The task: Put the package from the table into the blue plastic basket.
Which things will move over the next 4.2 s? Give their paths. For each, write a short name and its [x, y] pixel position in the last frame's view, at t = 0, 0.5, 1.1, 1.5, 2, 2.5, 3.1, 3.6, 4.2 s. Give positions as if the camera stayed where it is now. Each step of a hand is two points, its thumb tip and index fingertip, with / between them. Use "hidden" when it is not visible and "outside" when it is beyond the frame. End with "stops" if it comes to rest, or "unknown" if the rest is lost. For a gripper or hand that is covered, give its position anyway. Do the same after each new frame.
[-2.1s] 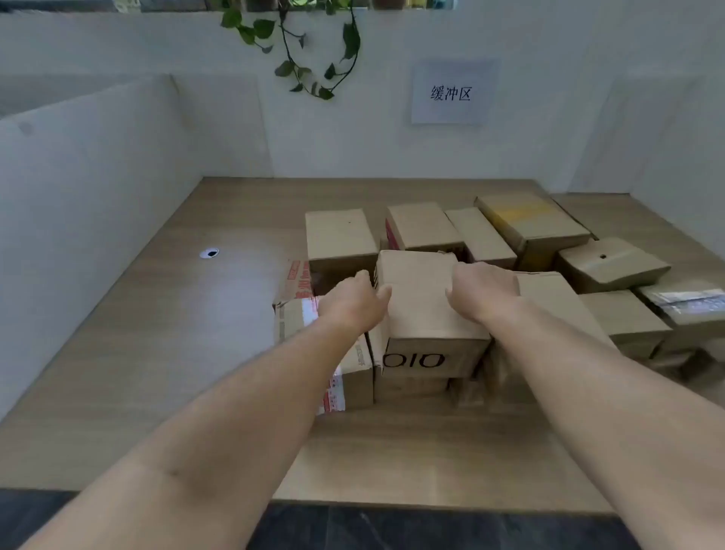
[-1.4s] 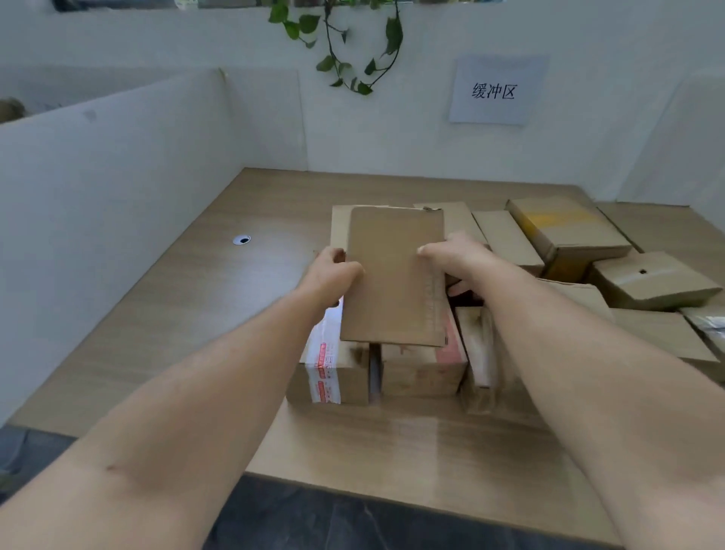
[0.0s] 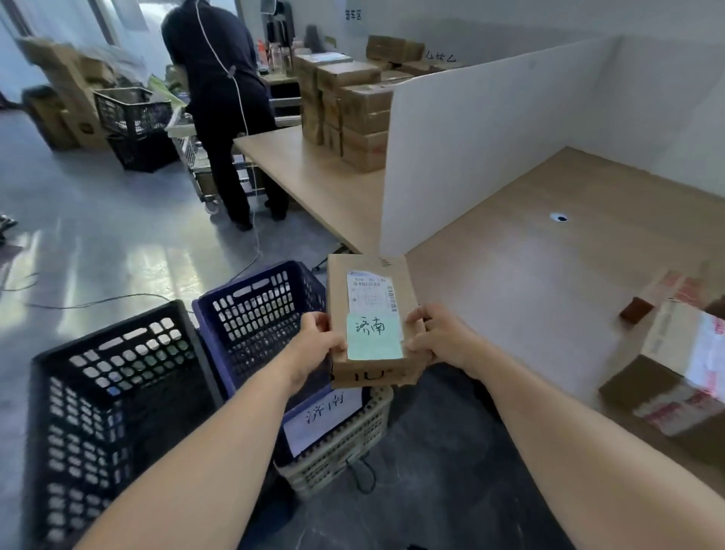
small cardboard box with black lettering and green note: [370, 318] [275, 302] [255, 295] [253, 327] [249, 344] stops
left hand: [343, 345]/[331, 322] [259, 350]/[240, 309] [247, 327]/[226, 305] [244, 351]/[229, 337] [247, 367]/[233, 354] [247, 352]/[232, 340] [289, 345]/[266, 319] [477, 366]/[459, 316] outside
right hand: [405, 346]/[406, 324] [310, 336]/[303, 305] [286, 309]/[272, 291] [281, 332]/[268, 319] [280, 352]/[266, 340] [287, 341]/[287, 327] [320, 346]/[327, 316] [522, 384]/[533, 336] outside

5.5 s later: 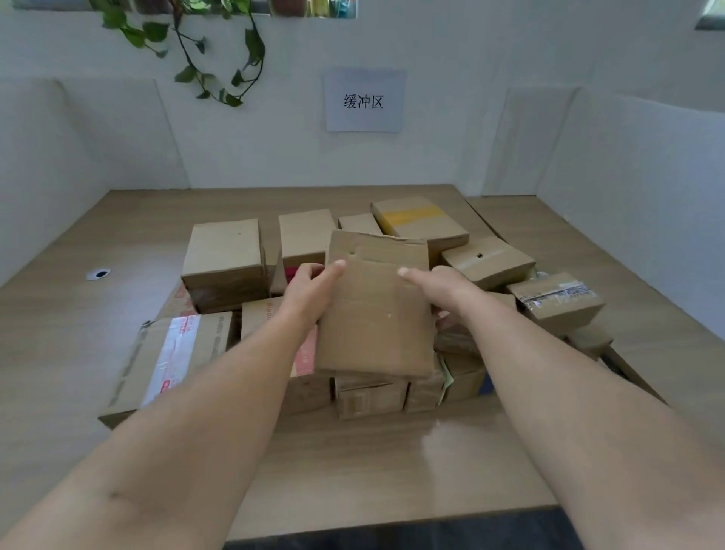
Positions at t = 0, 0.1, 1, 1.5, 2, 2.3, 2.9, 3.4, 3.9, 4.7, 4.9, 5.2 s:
flat cardboard box with green note: [376, 304] [368, 290] [366, 363] [260, 372] outside outside outside outside outside outside outside outside
left hand: [342, 260]/[328, 266] [321, 225]/[315, 244] [331, 408]/[312, 355] [247, 466]/[194, 388] outside outside unknown
right hand: [401, 268]/[424, 276] [404, 226]/[414, 251] [408, 389]/[417, 327] [316, 437]/[310, 354] outside outside outside outside outside outside outside outside

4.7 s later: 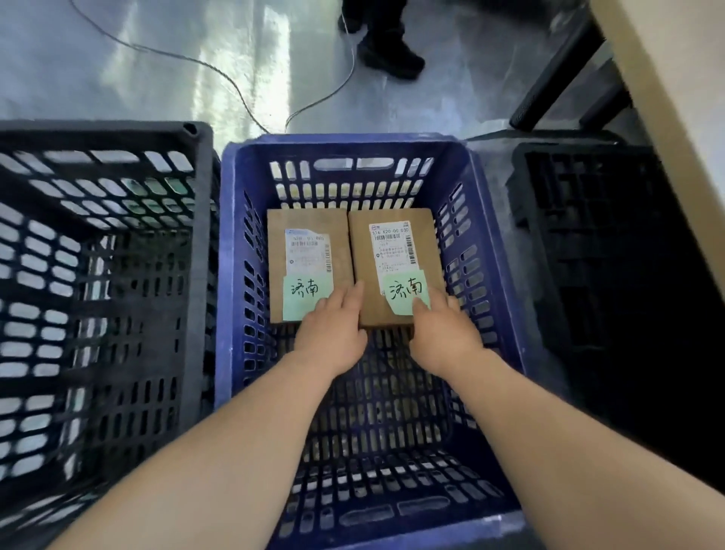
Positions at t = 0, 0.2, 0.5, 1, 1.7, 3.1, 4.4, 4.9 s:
left hand: [364, 326]/[359, 274] [363, 345]/[364, 279] [423, 491]/[413, 364] unknown
right hand: [418, 337]/[416, 299] [426, 360]/[427, 322] [478, 506]/[500, 428] unknown

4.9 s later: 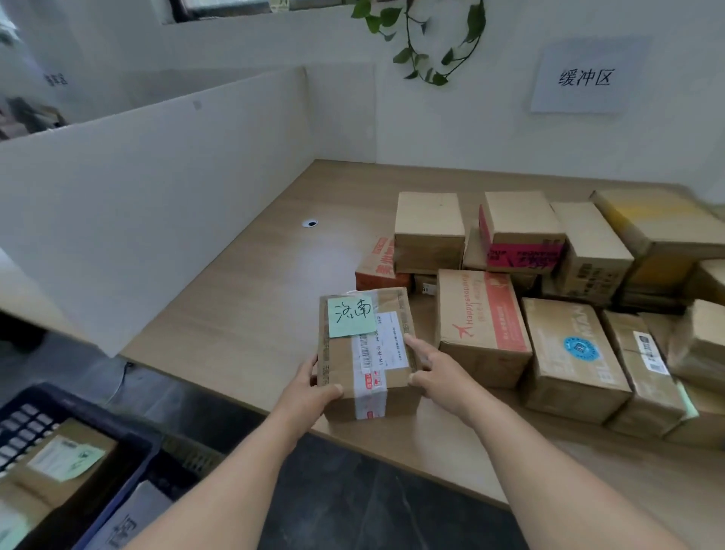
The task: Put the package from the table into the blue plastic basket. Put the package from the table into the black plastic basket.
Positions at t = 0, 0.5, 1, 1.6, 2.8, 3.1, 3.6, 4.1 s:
cardboard box with white and red tape: [367, 349] [247, 345] [83, 404] outside outside outside outside outside
left hand: [345, 385]/[324, 349] [221, 409]/[175, 352] [26, 491]/outside outside outside outside outside [95, 447]/[62, 417]
right hand: [405, 377]/[401, 329] [286, 379]/[275, 332] [111, 430]/[98, 385] [16, 506]/outside [102, 538]/[77, 541] [55, 527]/[48, 525] [30, 488]/[30, 463] [121, 435]/[129, 390]

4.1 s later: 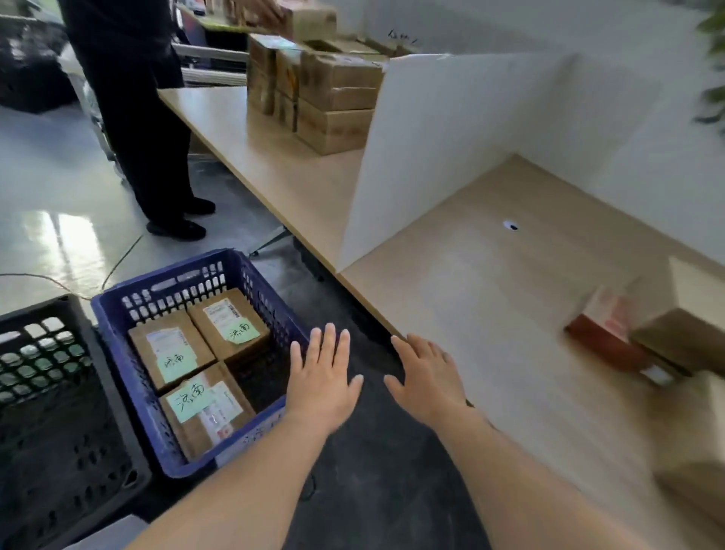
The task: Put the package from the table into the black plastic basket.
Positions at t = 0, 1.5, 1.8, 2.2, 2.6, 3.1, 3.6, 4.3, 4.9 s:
cardboard box with red stripe and pink note: [691, 442] [669, 445] [630, 433] [640, 433] [646, 410] [612, 450] [561, 407] [457, 359] [226, 322]
left hand: [360, 366]/[340, 322] outside/[704, 391] [713, 396]/[675, 388] [715, 413]/[692, 401] outside/[696, 389] [683, 454]/[651, 444] [605, 478]/[608, 407] [481, 452]/[457, 365] [169, 400]/[133, 322]
right hand: [384, 369]/[393, 329] outside outside outside outside outside [661, 499]/[674, 433] [529, 444]/[533, 378] [244, 384]/[250, 317]

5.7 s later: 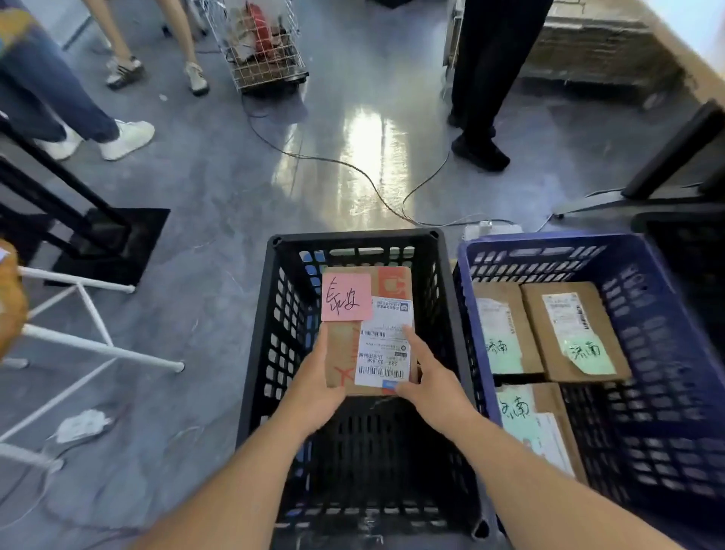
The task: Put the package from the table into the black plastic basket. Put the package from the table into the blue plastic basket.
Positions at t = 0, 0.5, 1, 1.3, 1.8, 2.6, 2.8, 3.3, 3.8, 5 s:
cardboard box with red stripe and pink note: [367, 330] [341, 319] [332, 325] [329, 325] [329, 325] [329, 325] hidden hidden hidden hidden
left hand: [359, 379]/[350, 317] [318, 353]/[310, 316] [310, 359]/[304, 329] [318, 362]/[302, 321] [446, 422]/[402, 339] unknown
right hand: [398, 387]/[407, 327] [366, 357]/[367, 318] [364, 360]/[359, 335] [377, 350]/[380, 328] [510, 435]/[539, 399] unknown

